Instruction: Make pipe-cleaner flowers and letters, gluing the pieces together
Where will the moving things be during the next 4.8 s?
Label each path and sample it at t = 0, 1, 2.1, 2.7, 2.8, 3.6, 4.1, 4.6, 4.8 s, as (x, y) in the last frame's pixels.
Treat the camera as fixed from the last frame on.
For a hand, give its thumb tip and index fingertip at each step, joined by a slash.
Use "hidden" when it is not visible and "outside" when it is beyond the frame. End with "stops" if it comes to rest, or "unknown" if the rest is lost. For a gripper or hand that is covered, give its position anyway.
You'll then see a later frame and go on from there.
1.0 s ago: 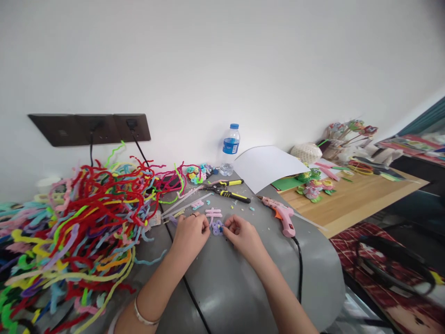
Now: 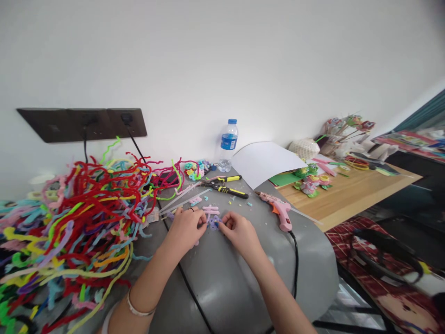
right hand: (220, 224)/(223, 226) (219, 220)/(224, 224) (215, 209)/(210, 209) (214, 210)/(209, 211) (214, 210)/(210, 210) (213, 209)/(210, 210) (237, 202)/(234, 206) (275, 212)/(281, 219) (279, 218)/(288, 225)

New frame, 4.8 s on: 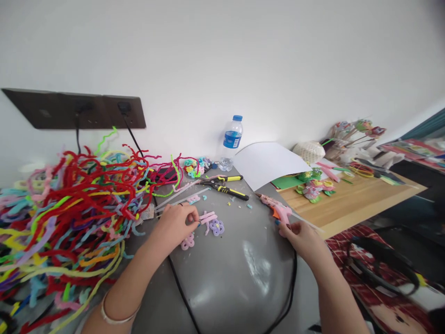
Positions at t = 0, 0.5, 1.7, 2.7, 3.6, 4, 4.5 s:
pink hot glue gun: (280, 211) (317, 225) (245, 239) (244, 243) (243, 246) (247, 239) (247, 239)
right hand: (279, 222)/(288, 230) (300, 237)/(299, 243) (240, 253)/(255, 276) (240, 259)/(259, 282) (240, 262)/(245, 275) (242, 254)/(244, 275) (241, 257)/(253, 279)

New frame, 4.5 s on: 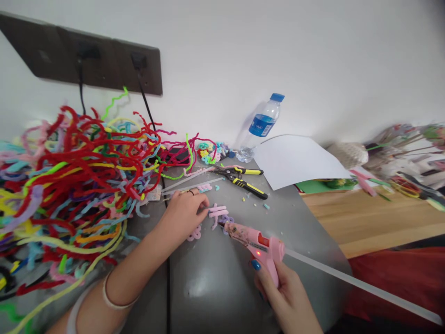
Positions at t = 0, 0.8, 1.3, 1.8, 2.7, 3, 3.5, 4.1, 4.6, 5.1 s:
pink hot glue gun: (263, 244) (264, 252) (287, 228) (294, 223) (292, 221) (295, 225) stops
purple pipe-cleaner flower: (227, 223) (227, 223) (227, 223) (227, 223) (227, 223) (227, 223) (226, 228) (229, 232) (229, 229) (234, 231)
right hand: (253, 261)/(260, 287) (255, 268)/(253, 287) (286, 232)/(269, 246) (291, 220)/(285, 243) (294, 242)/(302, 245) (252, 232)/(250, 231) (237, 230)/(231, 223) (239, 236)/(240, 237) (238, 235)/(238, 237) (241, 236)/(244, 225)

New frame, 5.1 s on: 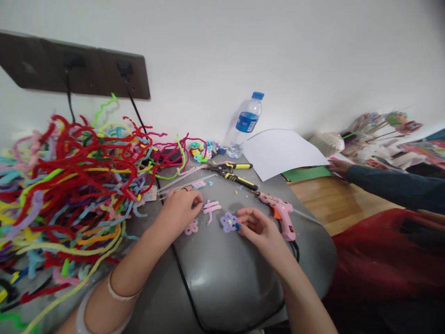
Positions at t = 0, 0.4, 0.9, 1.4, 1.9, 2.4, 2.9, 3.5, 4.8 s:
purple pipe-cleaner flower: (229, 222) (254, 214) (219, 220) stops
left hand: (198, 204)/(201, 206) (198, 204)/(201, 206) (199, 204)/(201, 207) (202, 205)/(204, 204) (204, 210)/(211, 205) (202, 210)/(210, 206) (201, 209)/(210, 206) (201, 210)/(210, 206) (196, 198)/(204, 196)
right hand: (235, 225)/(238, 215) (262, 216)/(263, 211) (228, 221)/(231, 221) (228, 222)/(228, 220) (226, 222)/(221, 217) (223, 219)/(220, 215) stops

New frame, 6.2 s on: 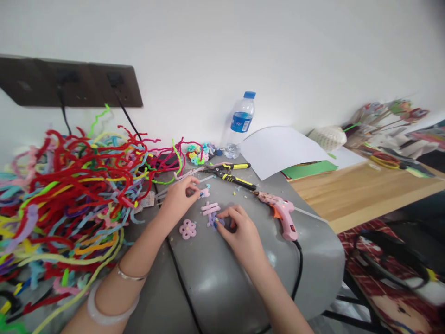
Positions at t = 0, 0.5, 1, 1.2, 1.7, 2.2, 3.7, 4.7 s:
small pink pipe-cleaner character piece: (204, 193) (210, 199) stops
left hand: (198, 192)/(200, 186) (204, 197)/(205, 199) (203, 197)/(206, 193) stops

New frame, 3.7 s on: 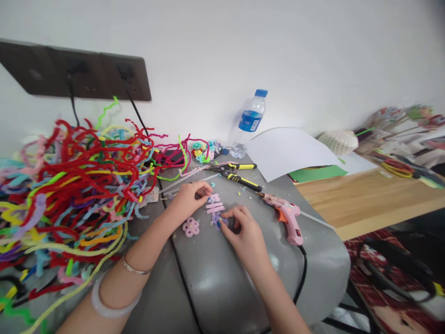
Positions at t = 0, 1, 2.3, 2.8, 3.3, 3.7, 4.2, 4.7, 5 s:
pink hot glue gun: (288, 212) (288, 212) (288, 212) (288, 212) (288, 212) (288, 212) (289, 214) (310, 223) (299, 211)
small pink pipe-cleaner character piece: (214, 199) (214, 198) (214, 198) (214, 199) (210, 186) (208, 185) (206, 194) stops
left hand: (208, 197)/(212, 194) (208, 197)/(212, 195) (207, 197)/(212, 195) (208, 196)/(212, 195) (204, 187)/(204, 183) (202, 186)/(202, 181) (202, 194)/(203, 191) (200, 196)/(203, 191) (198, 196)/(202, 193)
right hand: (224, 222)/(221, 219) (223, 222)/(222, 219) (223, 221)/(221, 219) (223, 222)/(221, 220) (224, 221)/(221, 218) (269, 216)/(270, 219) (287, 230)/(297, 232) (303, 238)/(306, 243) (290, 227)/(291, 232)

